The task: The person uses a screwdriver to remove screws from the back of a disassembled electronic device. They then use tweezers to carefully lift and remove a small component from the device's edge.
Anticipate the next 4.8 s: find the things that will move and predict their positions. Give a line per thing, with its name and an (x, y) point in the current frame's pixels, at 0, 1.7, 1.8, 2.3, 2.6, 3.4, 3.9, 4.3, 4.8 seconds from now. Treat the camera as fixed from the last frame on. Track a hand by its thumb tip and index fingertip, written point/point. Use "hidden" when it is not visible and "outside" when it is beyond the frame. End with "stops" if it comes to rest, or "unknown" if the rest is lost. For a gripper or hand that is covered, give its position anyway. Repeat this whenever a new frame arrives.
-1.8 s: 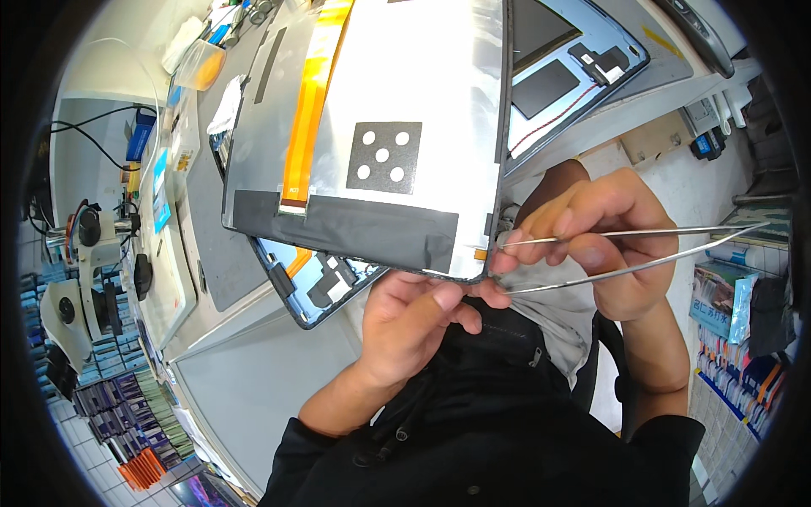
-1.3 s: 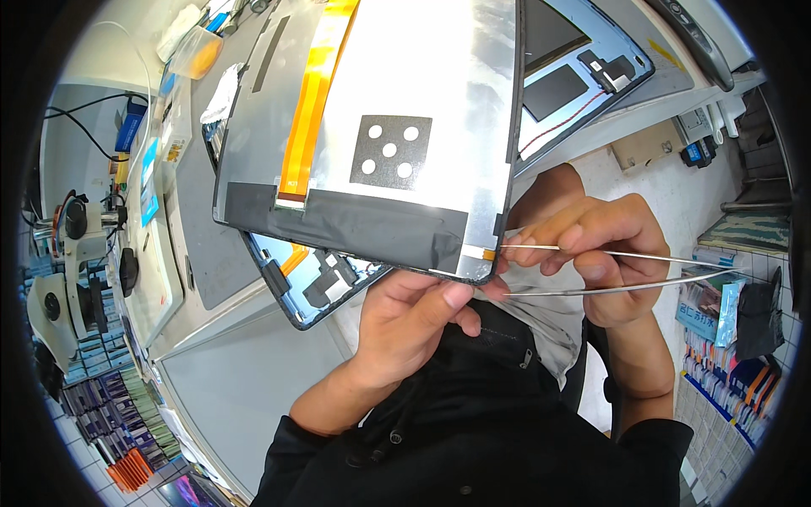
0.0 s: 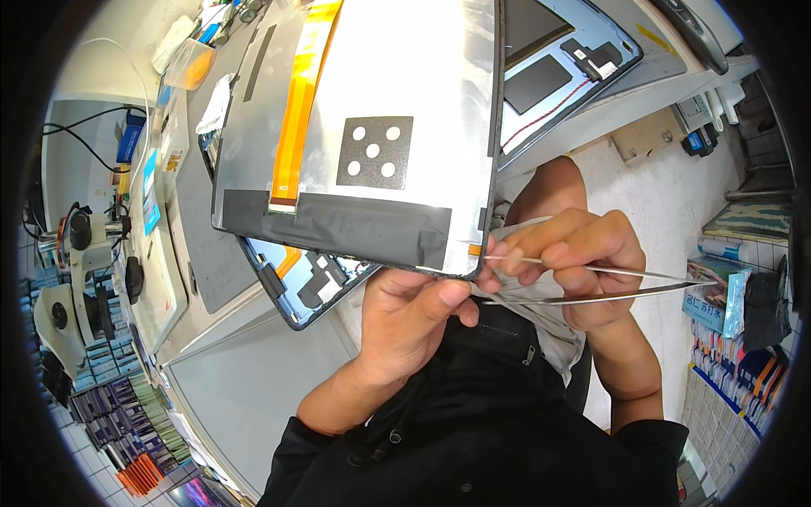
right hand: (572, 284)/(553, 256) (570, 280)/(555, 254) (573, 274)/(558, 249) (574, 290)/(550, 264) (570, 292)/(552, 259) (572, 290)/(549, 260) (566, 288)/(549, 265) (568, 293)/(547, 267) (565, 298)/(546, 272)

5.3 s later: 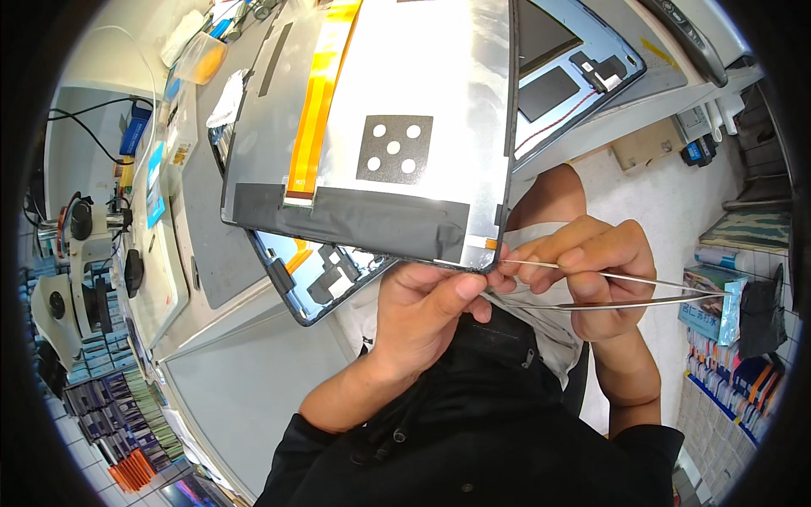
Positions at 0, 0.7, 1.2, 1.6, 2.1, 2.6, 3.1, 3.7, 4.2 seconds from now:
right hand: (582, 284)/(569, 260) (568, 283)/(557, 261) (581, 280)/(566, 259) (575, 280)/(561, 257) (569, 285)/(557, 262) (576, 277)/(567, 258) (567, 277)/(559, 256) (554, 276)/(555, 265) (579, 279)/(564, 259)

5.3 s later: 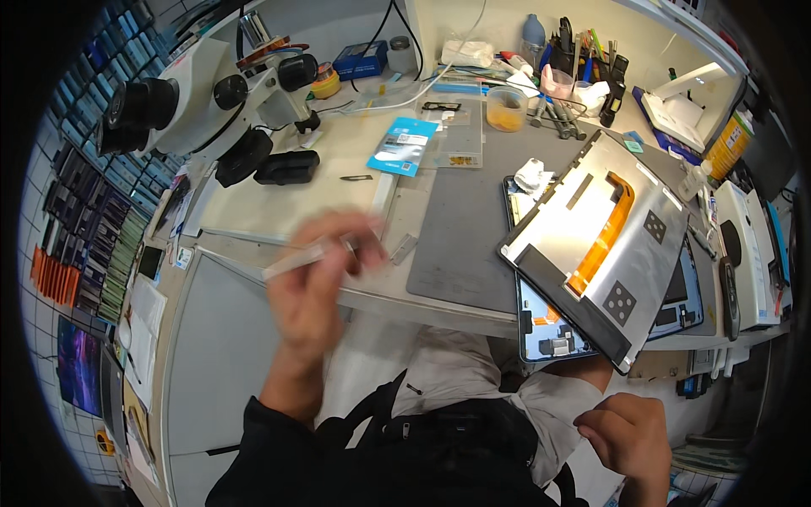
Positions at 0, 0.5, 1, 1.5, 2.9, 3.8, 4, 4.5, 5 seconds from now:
silver tablet display panel with orange ribbon cable: (606, 241) (606, 241) (606, 241) (606, 241) (605, 261) stops
left hand: (343, 247)/(381, 232) (335, 148)/(357, 138) (326, 139)/(357, 117) (454, 227)/(499, 227) (557, 326)/(600, 320) (556, 328)/(599, 320) stops
right hand: (577, 433)/(586, 425) (615, 404)/(624, 395) (621, 392)/(628, 373) (619, 387)/(627, 373) (621, 383)/(631, 377) (614, 384)/(627, 377) (618, 387)/(627, 373) stops

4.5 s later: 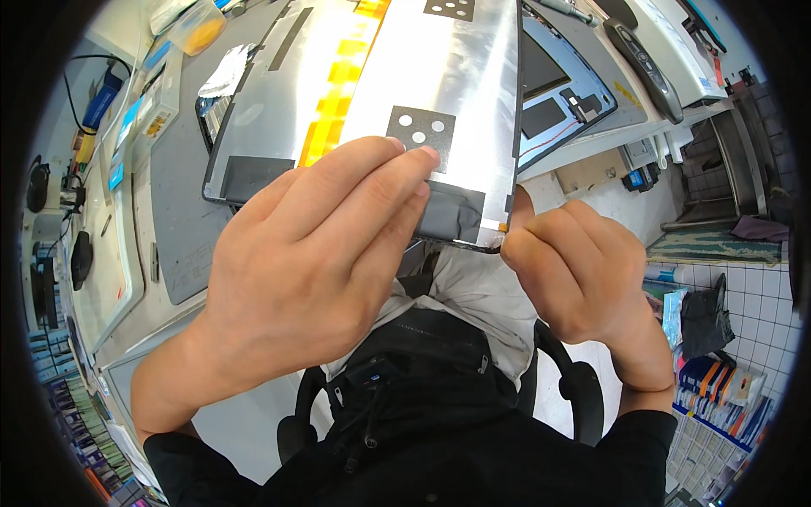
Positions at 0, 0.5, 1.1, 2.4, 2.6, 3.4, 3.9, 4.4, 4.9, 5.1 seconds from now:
silver tablet display panel with orange ribbon cable: (389, 94) (389, 93) (389, 94) (385, 92) (389, 96) (400, 87) (407, 84) (404, 79) (407, 70) (408, 68)
black electric screwdriver: (646, 68) (646, 68) (646, 68) (646, 68) (646, 68) (646, 68) (646, 68) (646, 68) (633, 52) (623, 47)
left hand: (350, 246)/(401, 191) (347, 247)/(402, 191) (347, 246)/(403, 191) (201, 218)/(223, 138) (205, 221)/(214, 136) (222, 228)/(238, 156) (222, 229)/(243, 155) (220, 235)/(240, 161) (224, 240)/(234, 171) (220, 241)/(224, 179)
right hand: (528, 251)/(523, 242) (525, 253)/(523, 239) (510, 259)/(509, 238) (509, 266)/(507, 252) (515, 267)/(514, 247) (555, 227)/(561, 216) (547, 225)/(563, 216) (544, 268)/(566, 264) (637, 68)/(651, 50) (616, 62)/(636, 52)

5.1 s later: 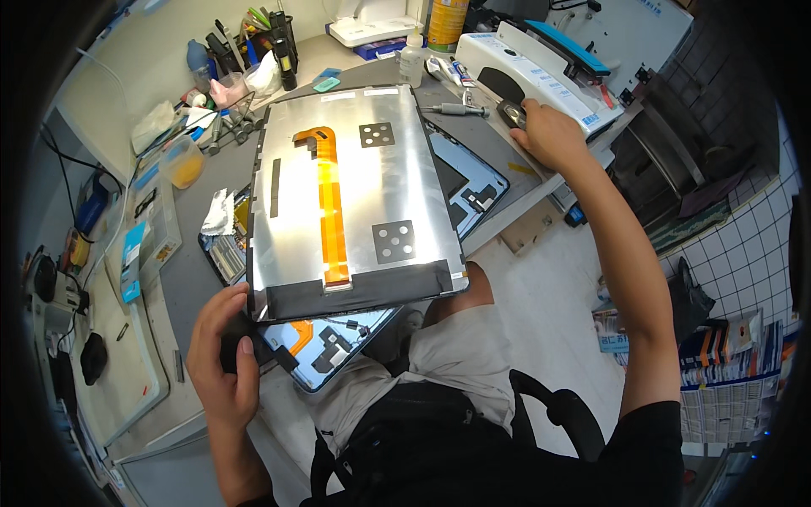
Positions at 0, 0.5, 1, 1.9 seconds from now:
black electric screwdriver: (518, 119) (573, 347) (583, 332) (569, 325)
left hand: (240, 346)/(239, 300) (474, 435)/(465, 365) (446, 323)/(467, 306) (470, 315)/(480, 283)
right hand: (515, 135)/(531, 117) (557, 377)/(557, 314) (570, 373)/(578, 310) (557, 357)/(560, 293)

